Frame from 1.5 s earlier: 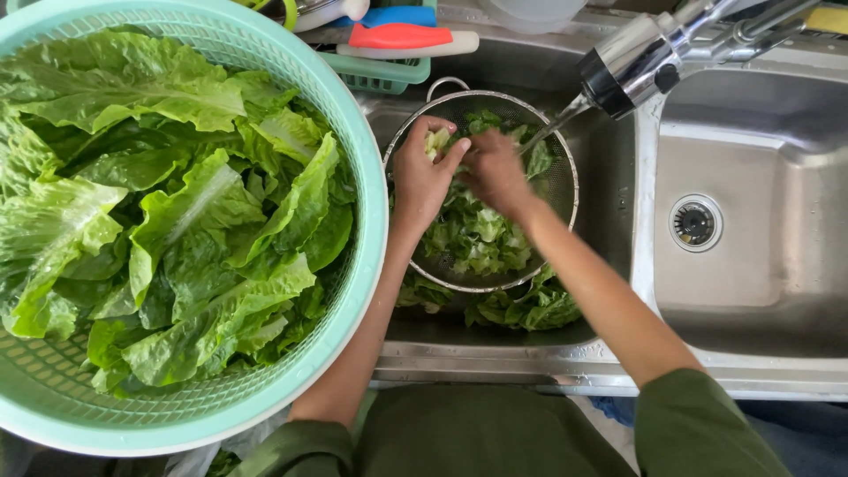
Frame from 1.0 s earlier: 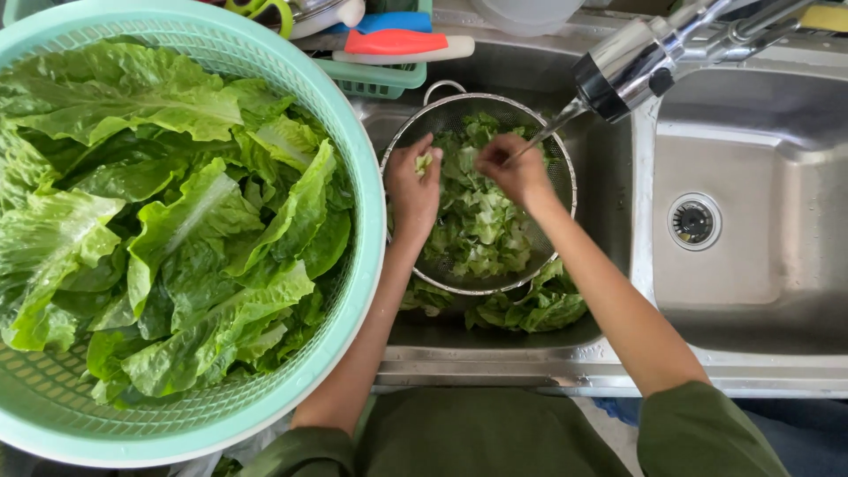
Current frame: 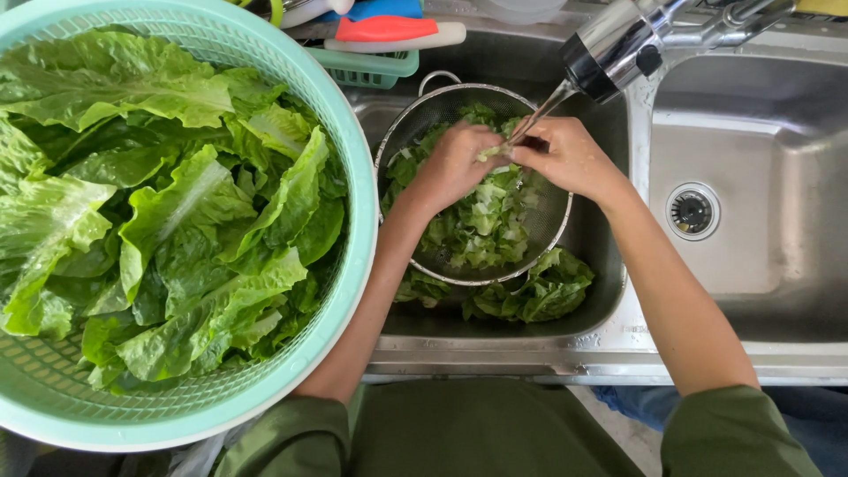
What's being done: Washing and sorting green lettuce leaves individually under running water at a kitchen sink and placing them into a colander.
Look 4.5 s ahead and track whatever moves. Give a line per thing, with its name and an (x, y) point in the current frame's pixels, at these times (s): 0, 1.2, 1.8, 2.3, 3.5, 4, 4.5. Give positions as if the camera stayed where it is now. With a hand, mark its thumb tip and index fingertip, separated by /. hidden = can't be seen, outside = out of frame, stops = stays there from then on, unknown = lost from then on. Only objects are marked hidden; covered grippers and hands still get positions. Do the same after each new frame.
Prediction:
small pale green lettuce leaf: (493, 152) (457, 171) (445, 202) (212, 387) outside outside hidden
left hand: (504, 160)/(506, 149) (484, 185)/(472, 174) (447, 207)/(450, 192) (229, 374)/(203, 358) outside outside outside
right hand: (513, 155)/(511, 149) (485, 173)/(484, 167) (468, 192)/(466, 178) (462, 161)/(455, 153) outside outside (335, 205)/(324, 196)

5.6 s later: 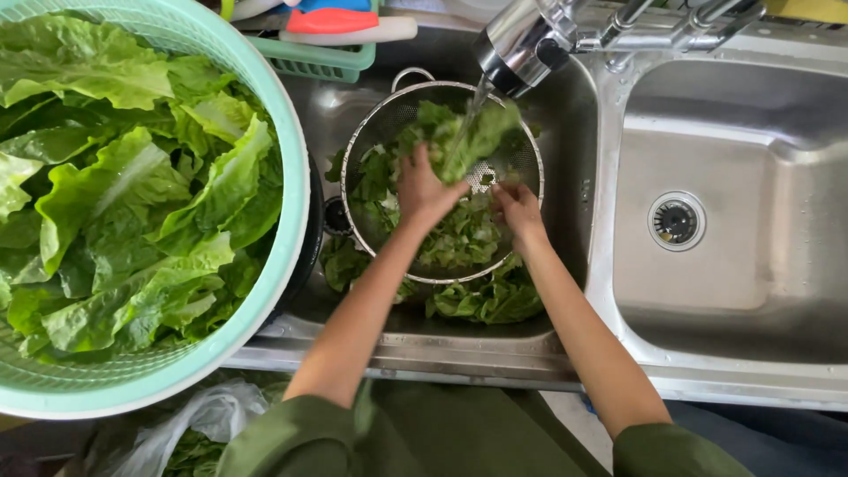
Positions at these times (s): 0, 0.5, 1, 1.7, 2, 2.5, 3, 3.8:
head of romaine lettuce: (470, 139) (466, 166) (463, 149) (450, 154) (442, 158) (429, 159) (478, 154) (463, 162)
left hand: (469, 186)/(420, 141) (471, 209)/(431, 183) (470, 195)/(449, 177) (459, 202)/(432, 188) (452, 195)/(427, 189) (447, 183)/(423, 182) (468, 180)/(419, 170) (461, 183)/(450, 173)
right hand: (496, 186)/(497, 184) (489, 173)/(520, 149) (479, 186)/(510, 179) (490, 155)/(490, 148) (530, 153)/(520, 164) (501, 182)/(543, 156) (492, 173)/(497, 173) (494, 152)/(483, 158)

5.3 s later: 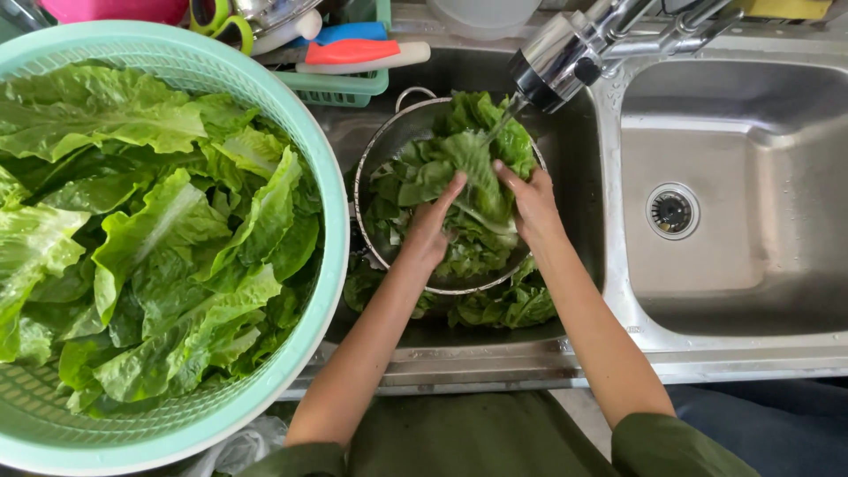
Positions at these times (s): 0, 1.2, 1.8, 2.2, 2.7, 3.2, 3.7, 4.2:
head of romaine lettuce: (466, 166) (415, 191) (495, 167) (474, 163) (441, 168) (459, 158) (489, 155) (456, 164)
left hand: (464, 185)/(452, 186) (419, 194)/(396, 194) (511, 174)/(476, 148) (462, 157)/(441, 158) (459, 180)/(411, 187) (465, 183)/(445, 173) (468, 183)/(455, 174) (474, 206)/(468, 197)
right hand: (495, 167)/(495, 157) (516, 148)/(522, 150) (621, 38)/(621, 35) (500, 168)/(507, 168) (477, 189)/(479, 188) (462, 205)/(471, 194) (498, 163)/(504, 155) (485, 193)/(526, 156)

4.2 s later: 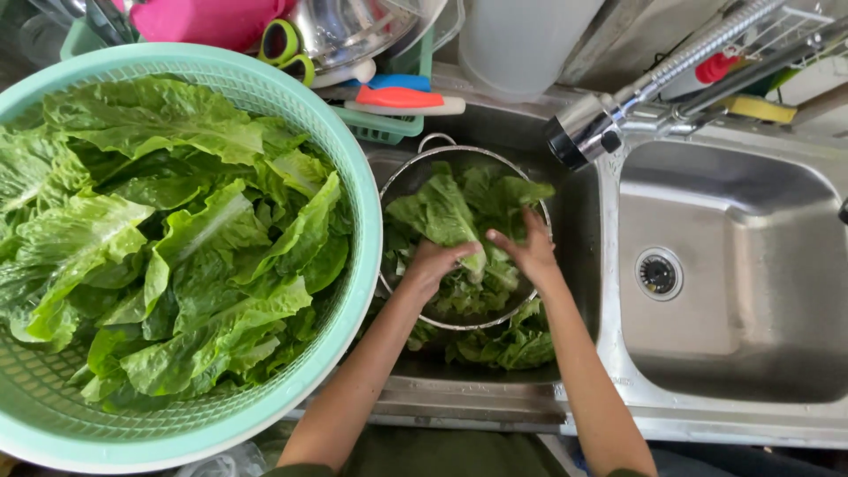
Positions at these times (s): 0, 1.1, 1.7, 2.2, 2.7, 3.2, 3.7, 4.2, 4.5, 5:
head of romaine lettuce: (464, 209) (490, 201) (497, 218) (514, 212) (512, 211) (509, 219) (502, 208) (496, 216) stops
left hand: (478, 248)/(472, 241) (479, 235)/(467, 220) (502, 246)/(481, 206) (493, 239)/(486, 234) (480, 244)/(475, 239) (473, 236)/(469, 228) (493, 248)/(468, 221) (476, 262)/(473, 252) (475, 258)/(473, 258) (482, 264)/(480, 262)
right hand: (488, 238)/(527, 209) (505, 219)/(505, 213) (512, 242)/(493, 237) (512, 236)/(515, 226) (520, 229)/(531, 221) (524, 219)/(529, 211) (499, 222)/(493, 215) (496, 209)/(482, 199) (499, 214)/(481, 202) (484, 217)/(482, 215)

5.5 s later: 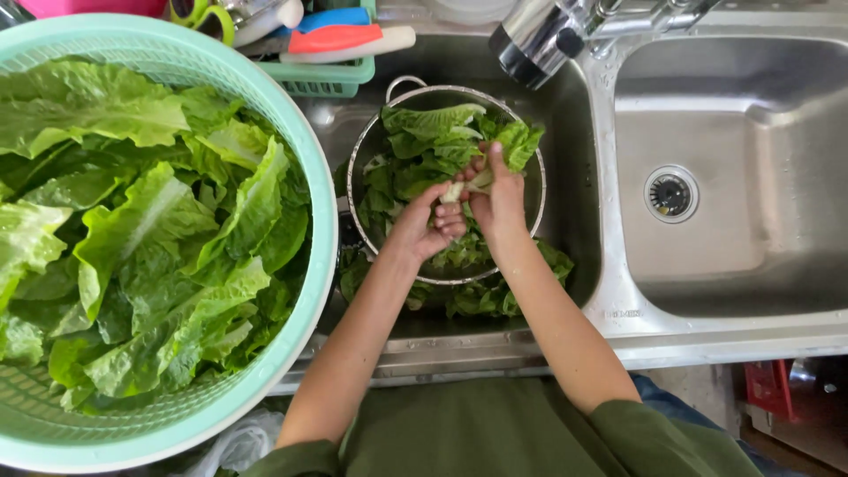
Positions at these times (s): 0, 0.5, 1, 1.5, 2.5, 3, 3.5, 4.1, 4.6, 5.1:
head of romaine lettuce: (504, 152) (472, 173) hidden hidden hidden hidden hidden hidden hidden hidden
light green lettuce leaf: hidden hidden hidden hidden (442, 143) (444, 158) (448, 158) (445, 173) (421, 138) (454, 165)
left hand: (448, 184)/(459, 196) (443, 236)/(448, 238) (489, 193)/(498, 162) (468, 201)/(480, 186) (437, 148)/(433, 152) (443, 168)/(443, 159) (454, 171)/(453, 146) (437, 156)/(435, 150) (424, 127)/(421, 128) (458, 165)/(460, 155)
right hand: (493, 143)/(481, 149) (511, 110)/(539, 68) (555, 6)/outside (549, 81)/(560, 61) (447, 152)/(448, 151) (448, 156)/(445, 148) (450, 155)/(448, 153) (452, 164)/(454, 163) (462, 154)/(460, 150) (464, 153)/(463, 145)

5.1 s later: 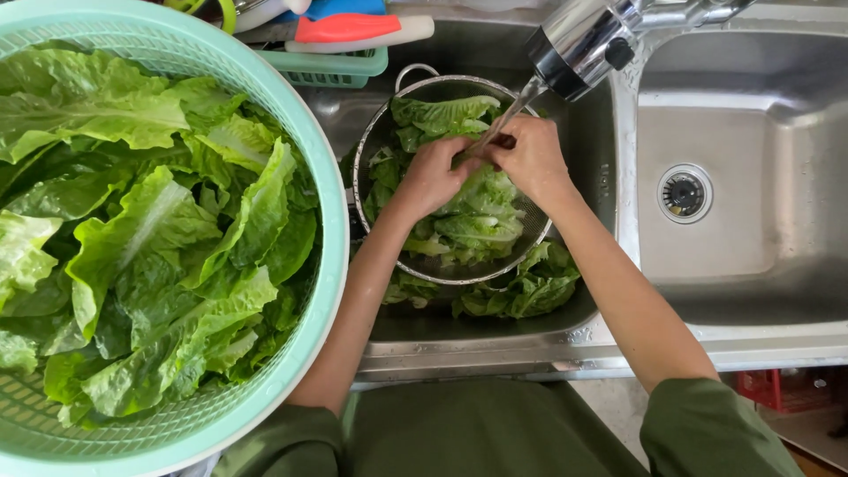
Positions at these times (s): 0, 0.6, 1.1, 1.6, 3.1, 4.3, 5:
broad lettuce leaf with white rib: hidden (482, 215) (471, 167) (485, 157) (482, 154) (454, 154) (449, 155)
left hand: (479, 162)/(480, 151) (489, 212)/(486, 199) (470, 146)/(467, 148) (479, 149)/(470, 144) (472, 154)/(466, 141) (442, 137)/(437, 131) (433, 144)/(430, 142)
right hand: (485, 150)/(484, 142) (512, 242)/(514, 221) (511, 135)/(501, 133) (504, 128)/(499, 127) (484, 139)/(477, 134) (458, 189)/(451, 177) (470, 175)/(469, 177)

